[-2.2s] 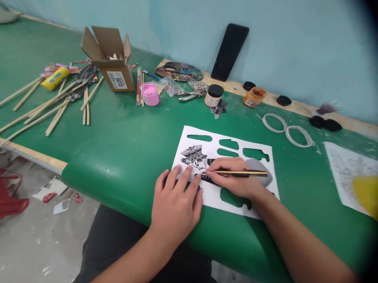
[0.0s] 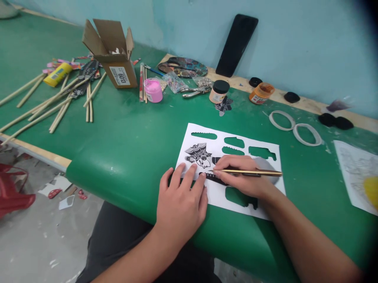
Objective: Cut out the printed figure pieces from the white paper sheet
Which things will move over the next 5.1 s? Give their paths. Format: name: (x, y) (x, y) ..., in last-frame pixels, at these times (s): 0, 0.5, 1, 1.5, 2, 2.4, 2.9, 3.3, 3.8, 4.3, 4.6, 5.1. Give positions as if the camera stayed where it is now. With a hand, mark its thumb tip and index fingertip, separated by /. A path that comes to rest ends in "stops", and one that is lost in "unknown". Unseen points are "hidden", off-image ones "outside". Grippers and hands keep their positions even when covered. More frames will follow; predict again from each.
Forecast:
yellow craft knife: (247, 172) (247, 174) (246, 175) (246, 177) (245, 180) (226, 178) (228, 178) (254, 169) (245, 172) stops
left hand: (203, 188)/(206, 175) (204, 188)/(206, 175) (204, 188)/(206, 175) (203, 187)/(206, 175) (203, 187)/(205, 177) (198, 186)/(198, 178) (202, 184)/(204, 173) stops
right hand: (216, 172)/(215, 175) (217, 174)/(215, 176) (217, 174)/(214, 177) (217, 176)/(215, 179) (225, 166)/(216, 153) (210, 182)/(206, 164) (212, 177)/(209, 164) (239, 156)/(217, 152) (216, 170)/(214, 171) (214, 172)/(212, 172) (213, 172)/(211, 173) (215, 173)/(212, 176)

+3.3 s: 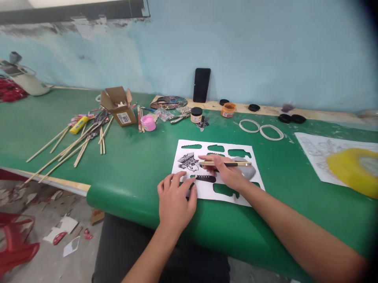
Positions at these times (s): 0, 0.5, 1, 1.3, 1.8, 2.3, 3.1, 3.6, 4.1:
yellow craft knife: (225, 164) (222, 168) (221, 169) (219, 169) (219, 169) (220, 171) stops
right hand: (211, 156)/(199, 157) (201, 171)/(201, 173) (200, 173)/(200, 174) (200, 173)/(199, 175) (200, 173)/(199, 176) (202, 174)/(201, 176) stops

